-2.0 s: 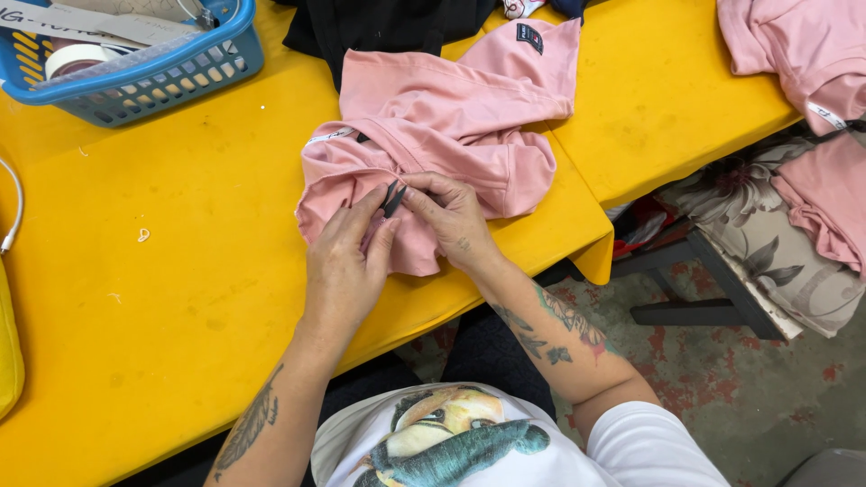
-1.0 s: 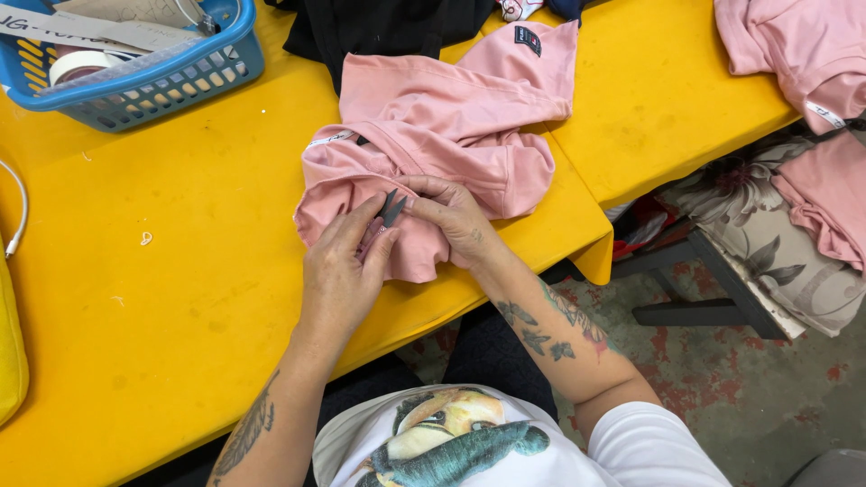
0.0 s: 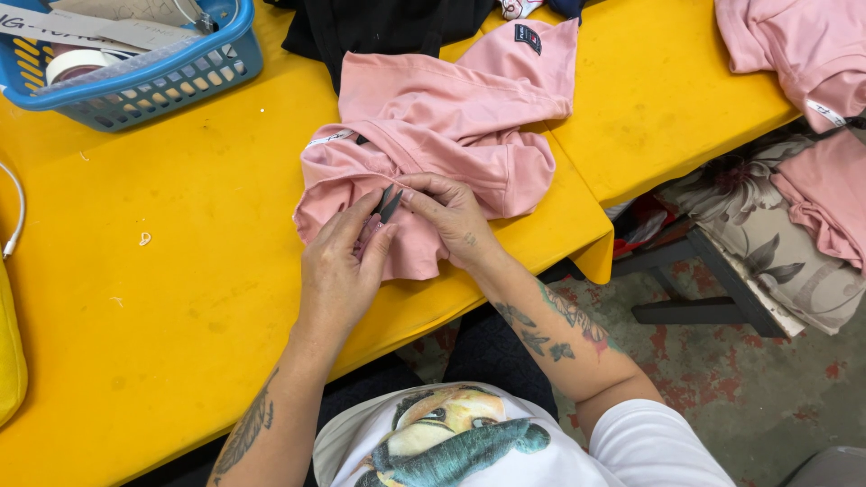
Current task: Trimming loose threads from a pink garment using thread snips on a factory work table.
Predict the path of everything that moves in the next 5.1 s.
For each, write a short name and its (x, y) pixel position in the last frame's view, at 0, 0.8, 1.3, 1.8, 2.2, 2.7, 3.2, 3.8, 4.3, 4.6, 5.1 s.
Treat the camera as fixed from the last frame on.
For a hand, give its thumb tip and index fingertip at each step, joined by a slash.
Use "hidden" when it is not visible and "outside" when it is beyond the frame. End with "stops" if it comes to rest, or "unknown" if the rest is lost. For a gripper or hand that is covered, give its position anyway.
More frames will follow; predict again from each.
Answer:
left hand: (393, 224)/(380, 196) (397, 222)/(386, 190) (397, 220)/(390, 187) (394, 216)/(392, 186) (395, 213)/(393, 184) (397, 218)/(391, 185) (394, 217)/(391, 188) (387, 205)/(392, 181) (393, 217)/(392, 190) stops

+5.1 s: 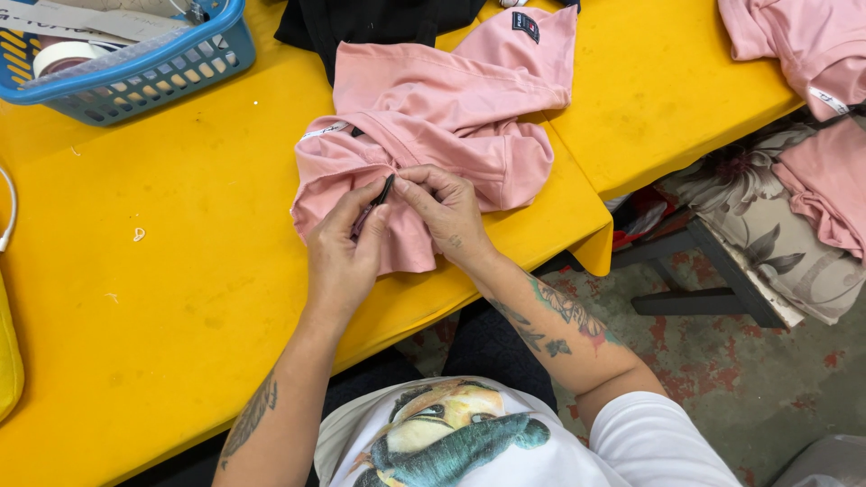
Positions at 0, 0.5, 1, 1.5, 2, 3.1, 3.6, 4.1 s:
left hand: (384, 207)/(386, 182) (391, 223)/(385, 195) (395, 219)/(387, 193) (396, 216)/(391, 191) (393, 215)/(389, 186) (399, 209)/(392, 181) stops

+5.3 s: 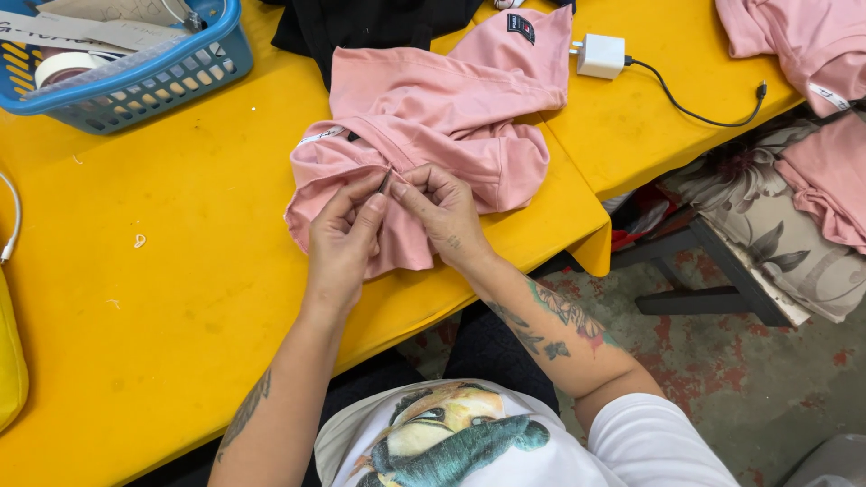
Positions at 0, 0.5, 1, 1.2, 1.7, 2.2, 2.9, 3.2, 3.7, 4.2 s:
thread snips with pink handle: (379, 191) (362, 184) (376, 202) (380, 213) (381, 211) (383, 207) (386, 204) (386, 204) (380, 190) (351, 170)
left hand: (379, 197)/(382, 176) (375, 184)/(383, 174) (388, 210)/(387, 175) (391, 221)/(385, 189) (392, 215)/(386, 184) (393, 216)/(388, 182) (397, 211)/(394, 176) (400, 210)/(395, 173) (376, 197)/(384, 175) (357, 182)/(355, 153)
right hand: (394, 181)/(396, 176) (396, 180)/(396, 170) (396, 186)/(392, 173) (402, 182)/(394, 174) (408, 173)/(398, 175) (409, 174)/(399, 177) (409, 178)/(401, 172) (410, 174)/(402, 171) (396, 186)/(392, 179) (396, 190)/(396, 183)

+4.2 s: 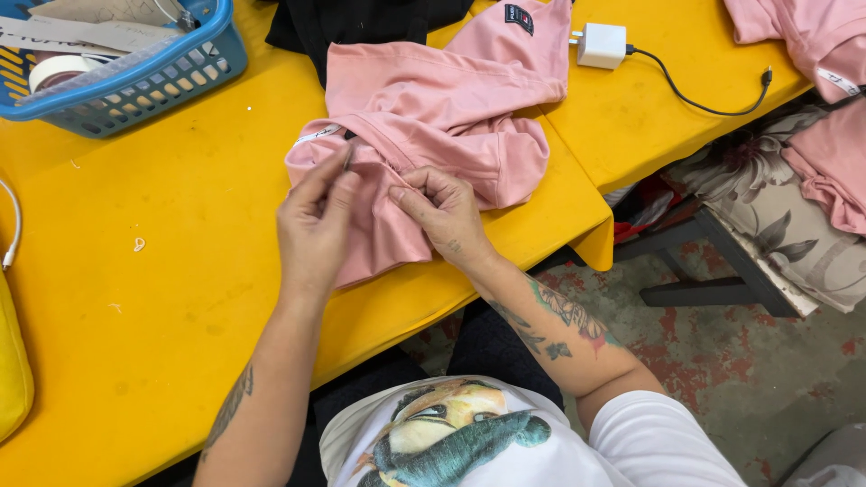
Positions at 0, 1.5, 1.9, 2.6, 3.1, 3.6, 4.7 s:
thread snips with pink handle: (345, 166) (350, 175) (360, 166) (363, 152) (343, 131) (344, 164) (376, 201)
left hand: (351, 179)/(348, 149) (370, 187)/(358, 141) (368, 179)/(367, 168) (366, 163)/(369, 161) (362, 143)/(361, 145) (367, 174)/(355, 138) (384, 213)/(379, 181)
right hand: (392, 186)/(391, 179) (390, 191)/(395, 162) (422, 157)/(415, 155) (497, 93)/(490, 112) (400, 180)/(402, 158) (387, 192)/(394, 174) (390, 188)/(383, 172)

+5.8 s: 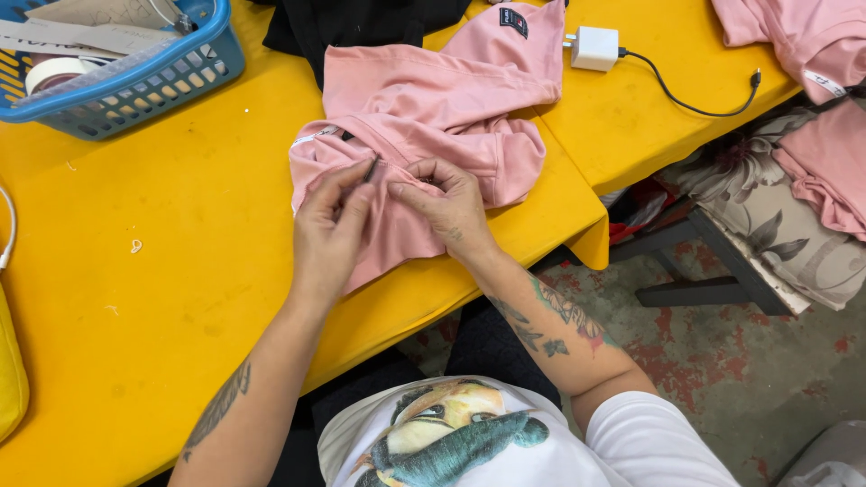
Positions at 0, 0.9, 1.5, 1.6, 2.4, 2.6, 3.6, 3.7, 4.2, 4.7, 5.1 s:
thread snips with pink handle: (365, 179) (394, 199) (396, 195) (392, 193) (390, 199) (390, 199) (338, 171) (358, 178) (390, 181) (384, 183) (374, 179)
left hand: (367, 183)/(370, 155) (399, 212)/(395, 179) (401, 206)/(401, 179) (391, 199)/(396, 177) (395, 208)/(393, 179) (396, 210)/(394, 181) (363, 175)/(337, 134) (376, 176)/(371, 156) (383, 185)/(390, 173) (378, 187)/(385, 177) (386, 187)/(382, 172)

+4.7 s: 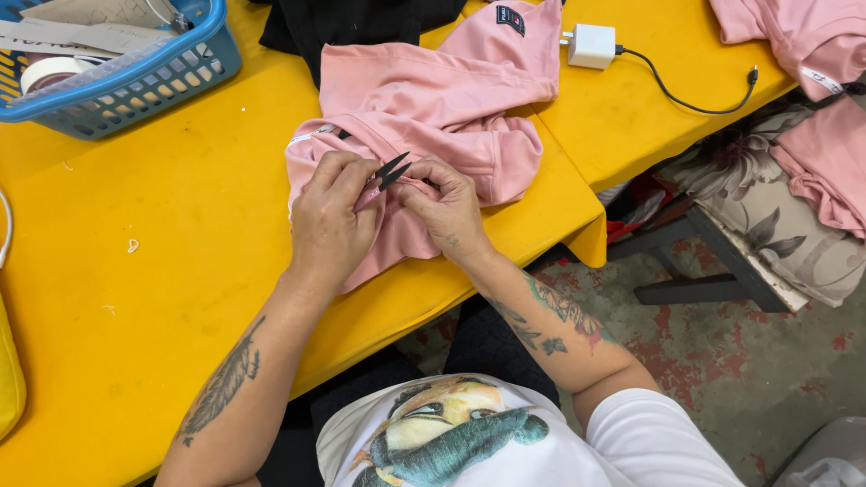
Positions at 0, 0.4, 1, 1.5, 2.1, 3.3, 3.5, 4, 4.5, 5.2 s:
thread snips with pink handle: (377, 180) (368, 176) (359, 176) (333, 157) (380, 199) (379, 195) (379, 189) (337, 162) (378, 175) (327, 138)
left hand: (372, 184)/(379, 175) (379, 184)/(376, 170) (382, 184)/(384, 184) (352, 169)/(347, 126) (387, 206)/(382, 180) (386, 204)/(380, 176) (388, 198)/(388, 172) (348, 175)/(356, 150) (380, 184)/(390, 163) (322, 162)/(317, 138)

